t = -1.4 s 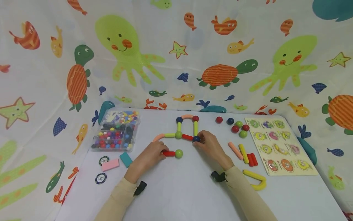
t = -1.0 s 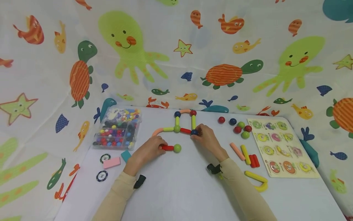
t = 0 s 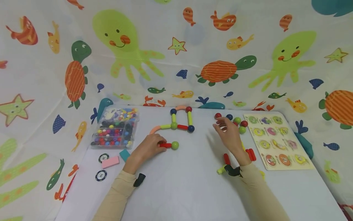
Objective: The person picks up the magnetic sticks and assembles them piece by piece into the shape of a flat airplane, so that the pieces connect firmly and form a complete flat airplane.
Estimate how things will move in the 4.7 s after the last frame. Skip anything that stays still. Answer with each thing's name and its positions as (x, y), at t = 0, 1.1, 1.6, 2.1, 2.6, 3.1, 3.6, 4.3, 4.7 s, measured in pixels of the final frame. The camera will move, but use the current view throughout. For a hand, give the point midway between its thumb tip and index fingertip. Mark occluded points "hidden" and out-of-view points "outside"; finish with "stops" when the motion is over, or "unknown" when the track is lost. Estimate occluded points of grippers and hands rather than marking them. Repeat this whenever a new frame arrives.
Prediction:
short red magnetic stick: (227, 160) (229, 158) (230, 148) (229, 145) (196, 143) (178, 154) (176, 155) stops
right hand: (212, 123) (222, 158) (224, 149) (223, 145) (190, 144) (175, 154) (173, 154) (173, 154) (195, 133)

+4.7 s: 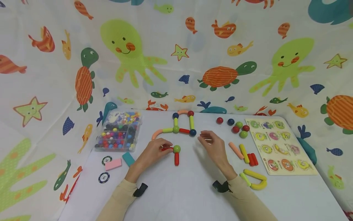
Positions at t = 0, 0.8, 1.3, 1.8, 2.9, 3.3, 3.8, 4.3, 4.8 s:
red magnetic ball: (220, 121) (220, 120) (219, 121) (211, 122) (178, 169) stops
left hand: (169, 150) (174, 159) (174, 160) (175, 160) (175, 159) (175, 159) (174, 160) (176, 164) (176, 166)
right hand: (197, 136) (215, 118) (217, 120) (209, 121) (175, 170) (175, 170) (176, 170) (197, 160) (245, 157)

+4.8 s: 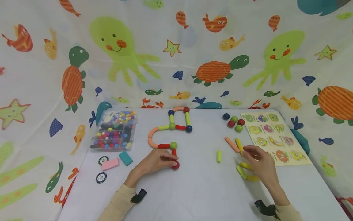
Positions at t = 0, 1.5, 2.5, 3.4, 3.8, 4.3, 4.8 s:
curved yellow magnetic stick: (253, 178) (260, 174) (191, 162) (185, 167) stops
left hand: (173, 163) (173, 162) (173, 163) (173, 164) (173, 164) (174, 161) (182, 163)
right hand: (241, 151) (250, 169) (186, 166) (180, 171) (180, 171) (189, 159) (229, 128)

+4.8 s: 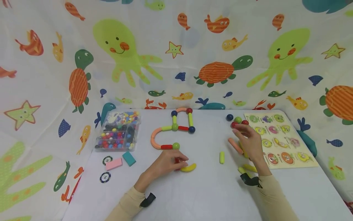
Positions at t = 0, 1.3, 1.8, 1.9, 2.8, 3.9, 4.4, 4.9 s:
green magnetic ball: hidden (243, 129) (226, 132) (218, 138) (199, 162) (197, 159) stops
left hand: (184, 164) (189, 170) (190, 170) (189, 170) (189, 170) (189, 169) (189, 165) (188, 161)
right hand: (232, 129) (242, 127) (224, 132) (216, 139) (197, 163) (194, 161) (202, 153) (233, 135)

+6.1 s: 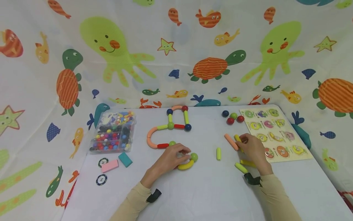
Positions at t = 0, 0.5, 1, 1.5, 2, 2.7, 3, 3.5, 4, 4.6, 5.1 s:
green magnetic ball: (194, 157) (194, 157) (194, 157) (194, 157) (194, 160) (193, 164) stops
long yellow magnetic stick: (239, 141) (241, 133) (210, 133) (195, 143) (195, 147) (193, 149) stops
right hand: (236, 141) (238, 129) (208, 130) (193, 140) (192, 143) (190, 146) (190, 147) (192, 145) (223, 119) (228, 119) (226, 121)

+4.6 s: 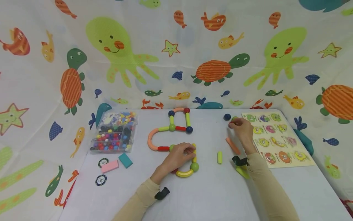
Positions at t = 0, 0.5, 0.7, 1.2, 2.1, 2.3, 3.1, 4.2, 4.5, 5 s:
red magnetic ball: (232, 125) (231, 125) (229, 125) (209, 128) (194, 139) stops
left hand: (192, 154) (193, 154) (194, 155) (195, 155) (195, 156) (195, 156) (173, 146) stops
right hand: (229, 122) (228, 124) (227, 124) (206, 127) (191, 137) (191, 138) (190, 141) (229, 131) (250, 140) (264, 153)

